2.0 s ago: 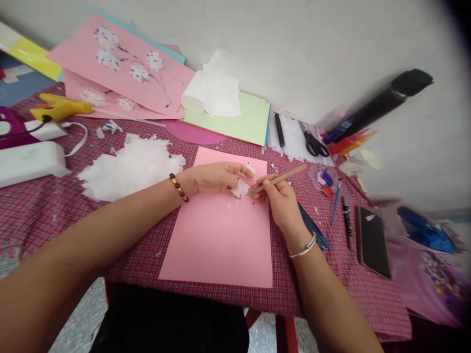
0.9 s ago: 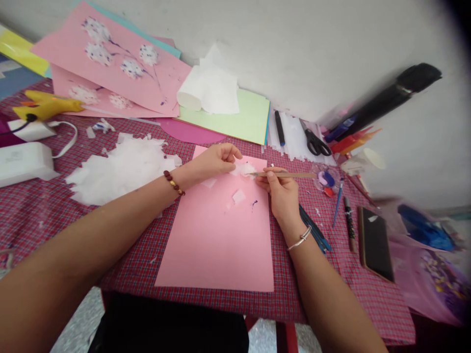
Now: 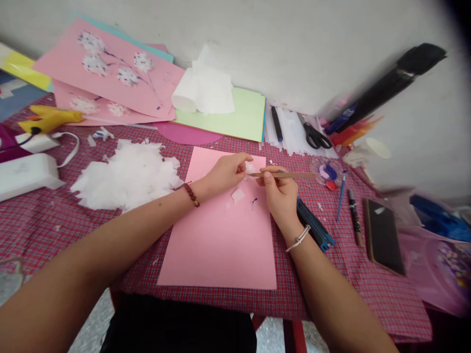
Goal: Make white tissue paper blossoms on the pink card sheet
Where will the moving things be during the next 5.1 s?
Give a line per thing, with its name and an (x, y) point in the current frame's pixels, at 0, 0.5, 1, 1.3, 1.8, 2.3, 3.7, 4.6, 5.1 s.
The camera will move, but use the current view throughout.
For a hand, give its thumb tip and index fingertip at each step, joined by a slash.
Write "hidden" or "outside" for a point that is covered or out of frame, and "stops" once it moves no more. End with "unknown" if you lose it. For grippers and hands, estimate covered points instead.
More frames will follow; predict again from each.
small white tissue square: (238, 195) (238, 195) (238, 195) (239, 194) (234, 171) (233, 169) (242, 178) (232, 162) (232, 161)
left hand: (242, 173)/(252, 163) (234, 166)/(242, 162) (232, 182)/(239, 183) (229, 193)/(240, 199) (230, 174)/(232, 173) (227, 176)/(240, 170) (231, 179)/(239, 177) (229, 161)/(227, 160) (227, 162)/(227, 159)
right hand: (266, 172)/(262, 173) (262, 174)/(256, 174) (278, 171)/(269, 173) (277, 170)/(269, 173) (279, 170)/(271, 174) (264, 173)/(258, 176) (278, 171)/(271, 174) (262, 172)/(257, 175) (266, 170)/(260, 173)

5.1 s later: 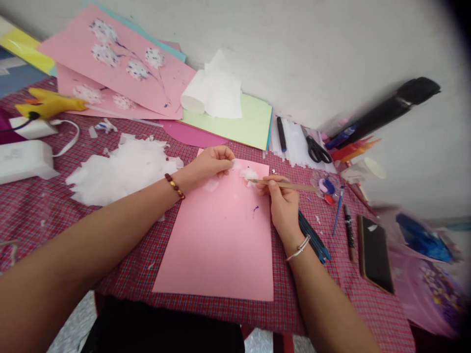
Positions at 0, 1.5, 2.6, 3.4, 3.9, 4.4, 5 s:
small white tissue square: (237, 167) (249, 174) hidden hidden hidden hidden hidden
small white tissue square: (211, 185) hidden (211, 186) (242, 175) (250, 180) (252, 176) hidden
left hand: (232, 168)/(233, 164) (242, 173)/(247, 171) (203, 181)/(211, 177) (236, 175)/(239, 175) (241, 178)/(246, 179) (244, 173)/(248, 171) (186, 148)/(190, 150)

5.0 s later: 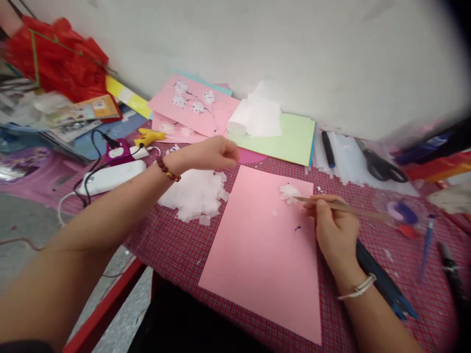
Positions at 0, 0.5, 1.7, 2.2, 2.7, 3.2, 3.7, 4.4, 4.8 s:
wooden craft stick: (340, 208) (338, 209) (329, 209) (328, 210) (329, 231) (334, 224) (350, 219) (320, 212) (326, 210)
small white tissue square: hidden hidden (261, 185) (273, 193) (269, 200) (265, 207) (276, 182) (271, 183) (271, 185)
small white tissue square: hidden hidden hidden hidden (290, 211) (296, 209) (260, 221) stops
left hand: (233, 164)/(235, 166) (218, 175)/(219, 176) (269, 178)/(266, 182) (281, 188)/(286, 190) (285, 218)/(313, 205) (267, 205)/(287, 197) (274, 181)/(272, 181) (267, 185)/(275, 173) (268, 185)/(270, 184)
right hand: (319, 201)/(310, 202) (318, 202)/(310, 203) (309, 203)/(303, 205) (313, 203)/(306, 199) (296, 209)/(302, 211) (307, 208)/(312, 210) (326, 204)/(315, 196) (301, 204)/(293, 201) (310, 201)/(301, 199)

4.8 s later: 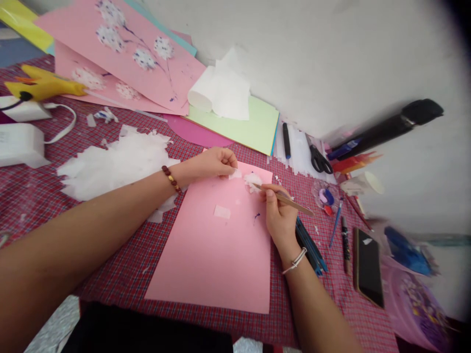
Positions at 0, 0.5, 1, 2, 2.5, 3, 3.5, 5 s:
wooden craft stick: (283, 199) (280, 200) (285, 197) (270, 204) (274, 200) (288, 202) (289, 199) (279, 196)
small white tissue square: (235, 174) (236, 175) (252, 181) (253, 181) hidden hidden hidden hidden
small white tissue square: (222, 212) (222, 212) (222, 212) (222, 212) (224, 214) (232, 176) (237, 178) (238, 178)
left hand: (232, 173)/(234, 172) (233, 174)/(236, 174) (240, 182)/(253, 175) (238, 181)/(242, 181) (221, 207)/(226, 212) (234, 178)/(234, 173) (236, 183)/(242, 178) (232, 183)/(245, 175)
right hand: (270, 191)/(263, 188) (265, 193)/(258, 191) (272, 189)/(265, 187) (260, 196)/(251, 192) (262, 192)/(255, 191) (269, 192)/(260, 194) (273, 190)/(264, 192) (265, 189)/(257, 188)

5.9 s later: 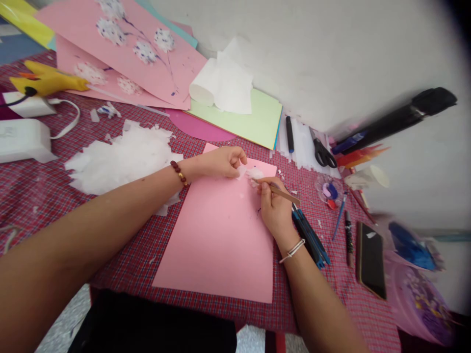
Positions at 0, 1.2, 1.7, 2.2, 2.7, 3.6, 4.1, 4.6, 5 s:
wooden craft stick: (276, 190) (289, 187) (284, 190) (274, 194) (295, 193) (298, 194) (293, 192) (287, 195) (291, 193)
small white tissue square: (241, 172) (256, 176) (257, 174) (256, 174) hidden hidden hidden hidden hidden
left hand: (235, 177)/(245, 166) (245, 174)/(261, 169) (244, 174)/(261, 168) (241, 152)/(245, 144) (171, 86)/(175, 84) (244, 168)/(238, 170) (247, 176)/(245, 174) (250, 172)/(247, 175) (245, 175)/(250, 163)
right hand: (264, 184)/(257, 184) (274, 179)/(266, 181) (271, 183)/(262, 184) (263, 186)/(254, 185) (278, 184)/(269, 183) (282, 186)/(273, 189) (277, 184)/(269, 188) stops

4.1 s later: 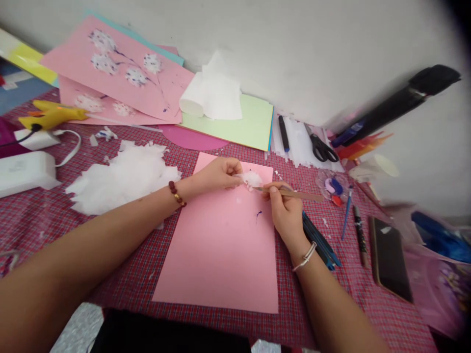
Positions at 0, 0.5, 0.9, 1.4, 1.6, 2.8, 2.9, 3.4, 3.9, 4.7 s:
wooden craft stick: (288, 193) (283, 196) (287, 194) (302, 196) (303, 201) (275, 198) (288, 196) (281, 195) (281, 193) (275, 196)
small white tissue square: (242, 177) (245, 178) (240, 179) (254, 188) (254, 183) (242, 184) (239, 183) (239, 178) (248, 183) (252, 180)
left hand: (241, 182)/(238, 180) (243, 176)/(241, 180) (239, 180)/(243, 168) (244, 186)/(258, 183) (243, 183)/(257, 178) (238, 179)/(244, 174) (236, 179)/(242, 177) (233, 175)/(240, 172) (240, 185)/(250, 182) (244, 179)/(252, 175)
right hand: (272, 186)/(264, 191) (269, 190)/(261, 192) (272, 188)/(264, 190) (283, 188)/(273, 191) (283, 190)/(272, 193) (263, 191)/(256, 190) (270, 190)/(262, 190) (266, 188)/(260, 188) (266, 187)/(260, 187) (261, 191)/(255, 190)

